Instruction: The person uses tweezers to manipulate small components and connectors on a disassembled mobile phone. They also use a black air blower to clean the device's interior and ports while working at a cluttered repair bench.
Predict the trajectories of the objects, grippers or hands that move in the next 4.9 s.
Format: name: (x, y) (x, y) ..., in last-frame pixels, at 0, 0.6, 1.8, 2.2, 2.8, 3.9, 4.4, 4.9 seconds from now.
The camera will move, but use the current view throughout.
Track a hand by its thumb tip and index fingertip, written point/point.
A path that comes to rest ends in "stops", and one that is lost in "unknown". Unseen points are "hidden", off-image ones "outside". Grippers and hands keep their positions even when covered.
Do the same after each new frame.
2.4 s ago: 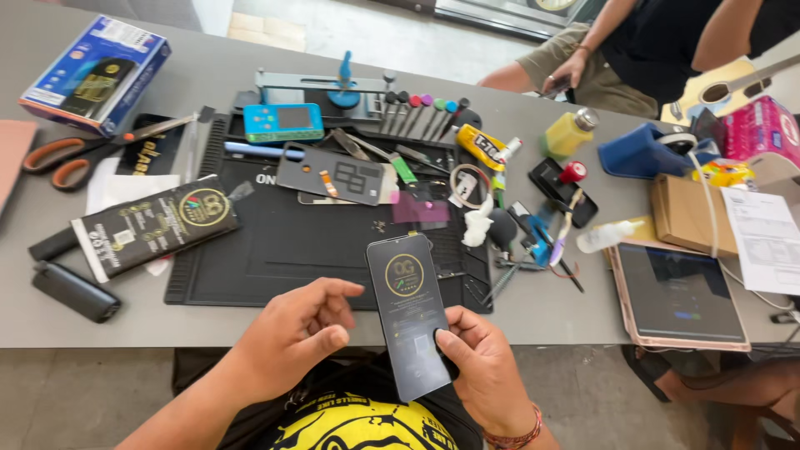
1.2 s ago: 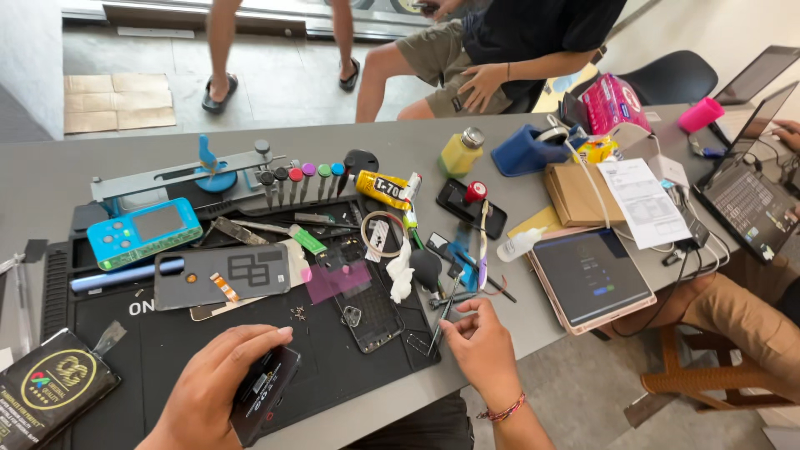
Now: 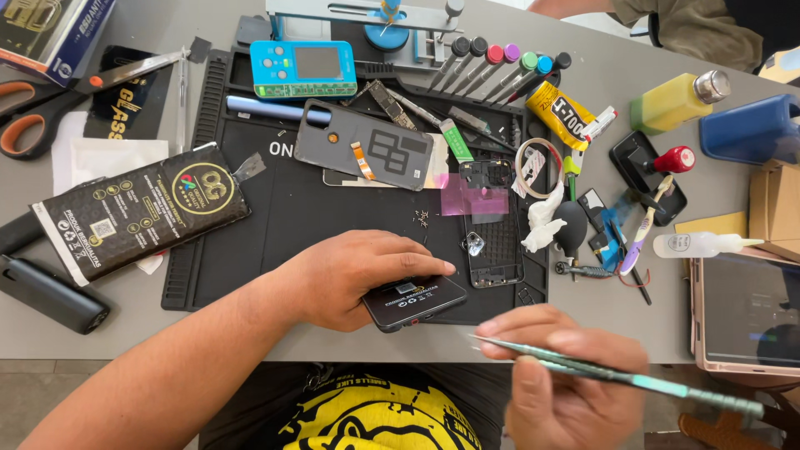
green metal tweezers: (612, 375) (576, 383) (563, 389) (567, 373) (568, 370) (563, 338) (568, 382) (540, 323)
left hand: (399, 293)/(449, 272) (387, 306)/(450, 279) (383, 303)/(450, 277) (389, 304)/(451, 277) (393, 304)/(449, 278) (400, 306)/(449, 280) (402, 305)/(449, 278) (408, 308)/(450, 280)
right hand: (526, 360)/(562, 344) (497, 350)/(514, 346) (484, 349)/(496, 347) (492, 345)/(495, 347) (490, 345)/(483, 349) (498, 333)/(504, 334) (490, 352)/(502, 355) (490, 326)/(497, 326)

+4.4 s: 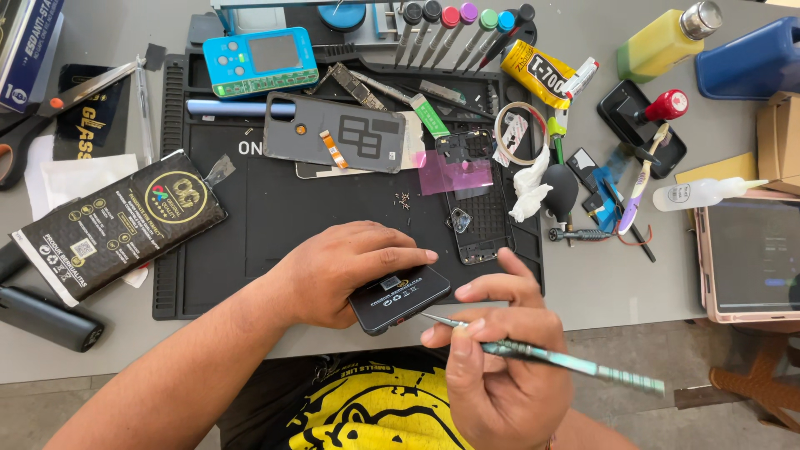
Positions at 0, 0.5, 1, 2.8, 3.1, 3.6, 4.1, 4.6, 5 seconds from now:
disassembled black smartphone: (394, 292) (392, 296) (393, 297) (387, 267) (390, 279) (396, 288) stops
green metal tweezers: (544, 355) (515, 296) (540, 344) hidden (480, 303) (560, 393) (541, 372) stops
left hand: (388, 292)/(431, 260) (393, 294)/(431, 261) (397, 296)/(431, 262) (394, 289)/(414, 240) (391, 282)/(424, 248) (383, 288)/(431, 256) stops
right hand: (467, 331)/(478, 333) (469, 304)/(477, 304) (473, 326)/(478, 327) unknown

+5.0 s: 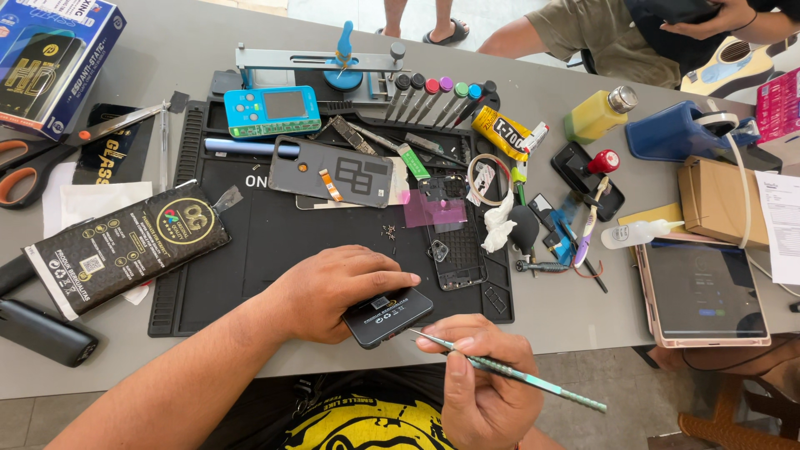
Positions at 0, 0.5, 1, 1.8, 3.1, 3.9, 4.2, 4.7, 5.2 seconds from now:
green metal tweezers: (508, 370) (500, 354) (466, 306) (496, 339) (503, 344) (497, 327) (492, 322) (519, 365) (510, 369)
right hand: (459, 352)/(461, 348) (456, 343)/(453, 340) (455, 316)/(447, 314) (458, 335)/(455, 331) (466, 341)/(465, 337) (461, 334)/(457, 333) (461, 331)/(457, 330) (491, 364)/(466, 368) (472, 369)/(465, 352)

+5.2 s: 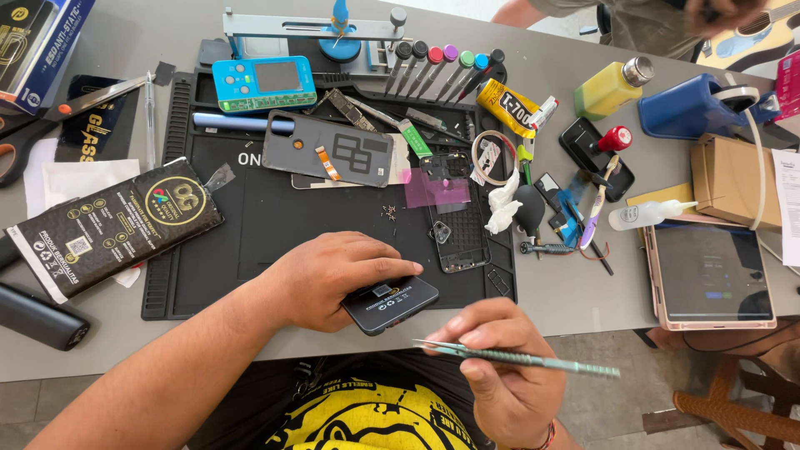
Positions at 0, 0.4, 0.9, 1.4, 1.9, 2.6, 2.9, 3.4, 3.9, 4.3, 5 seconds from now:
disassembled black smartphone: (386, 299) (387, 300) (387, 303) (386, 303) (387, 305) (387, 302) (383, 292) (378, 287) (383, 295) (402, 284) (417, 288)
green metal tweezers: (515, 357) (507, 318) (500, 317) (495, 313) (489, 304) (490, 296) (525, 323) (501, 287) (507, 316) (445, 296) (479, 309)
left hand: (365, 298)/(417, 271) (368, 299)/(418, 274) (372, 300)/(419, 275) (373, 301)/(419, 275) (372, 303)/(418, 274) (372, 297)/(418, 273) (377, 290)/(415, 265) (384, 294)/(412, 259) (368, 294)/(410, 258) (387, 264)/(410, 234) (383, 281)/(409, 277)
right hand: (475, 357)/(468, 339) (470, 331)/(476, 314) (466, 328)/(472, 313) (463, 322)/(466, 311) (468, 308)/(464, 305) (478, 301)/(472, 303) (481, 323)/(496, 312) (469, 288)/(481, 286) (474, 318)/(465, 313) (409, 299)/(437, 332) (457, 307)/(448, 278)

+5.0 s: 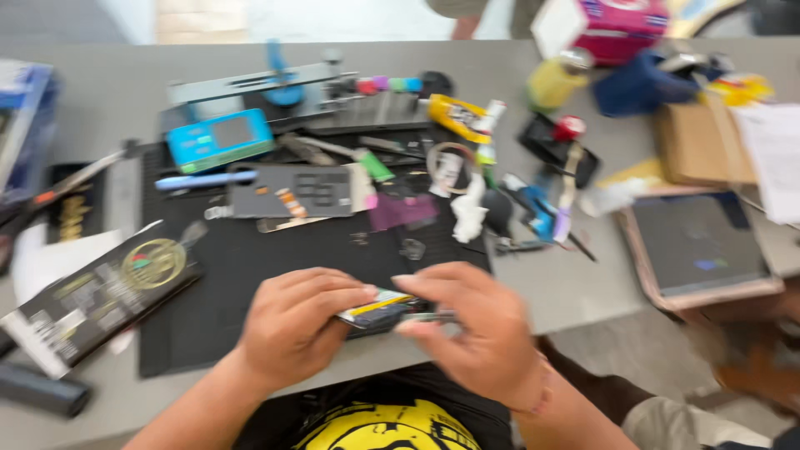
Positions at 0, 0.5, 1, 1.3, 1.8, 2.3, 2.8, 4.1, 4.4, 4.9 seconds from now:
disassembled black smartphone: (375, 307) (346, 314) (356, 321) stops
green metal tweezers: (435, 318) (495, 336) (489, 356) (488, 366) (485, 363) (475, 365) (478, 355) (473, 351) (468, 334) (465, 323)
left hand: (343, 305)/(369, 297) (341, 333)/(342, 312) (342, 334)/(352, 316) (344, 338)/(353, 316) (340, 334)/(352, 317) (343, 337)/(352, 319) (342, 337)/(352, 318) (339, 337)/(353, 319) (340, 338)/(354, 319) (346, 339)/(353, 320)
right hand: (412, 320)/(403, 292) (440, 346)/(451, 337) (420, 347)/(428, 342) (418, 350)/(425, 346) (419, 351)/(426, 347) (415, 354)/(422, 349) (419, 347)/(423, 342) (413, 347)/(421, 346) (416, 337)/(421, 339) (425, 332)/(429, 330)

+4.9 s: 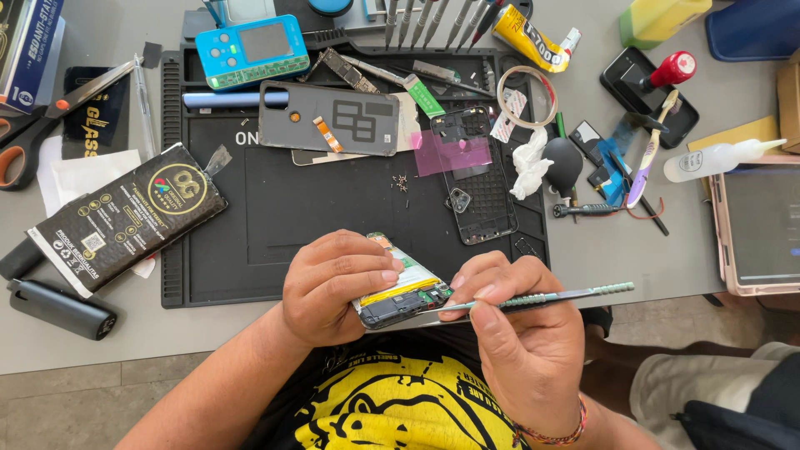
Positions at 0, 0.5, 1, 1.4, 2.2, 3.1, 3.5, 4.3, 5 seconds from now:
disassembled black smartphone: (395, 283) (381, 275) (347, 278) (363, 282) (420, 287) (443, 319) (450, 324) (393, 320) (345, 294)
green metal tweezers: (531, 300) (574, 299) (557, 234) hidden hidden hidden hidden hidden hidden
black rubber air blower: (562, 164) (562, 164) (562, 164) (557, 160) (587, 293) (653, 415) (653, 425) (581, 400) (425, 312)
left hand: (383, 297)/(392, 278) (377, 299)/(379, 270) (350, 274)/(349, 268) (354, 294)/(362, 272) (381, 293)/(415, 278) (402, 332)/(438, 311) (408, 336)/(443, 315) (385, 336)/(383, 309) (340, 319)/(339, 289)
right hand: (480, 305)/(484, 302) (532, 304)/(537, 301) (548, 228)/(543, 241) (564, 164)/(585, 155) (725, 246)/(630, 256) outside/(650, 428) outside/(640, 435) (708, 426)/(612, 424) (407, 314)/(411, 300)

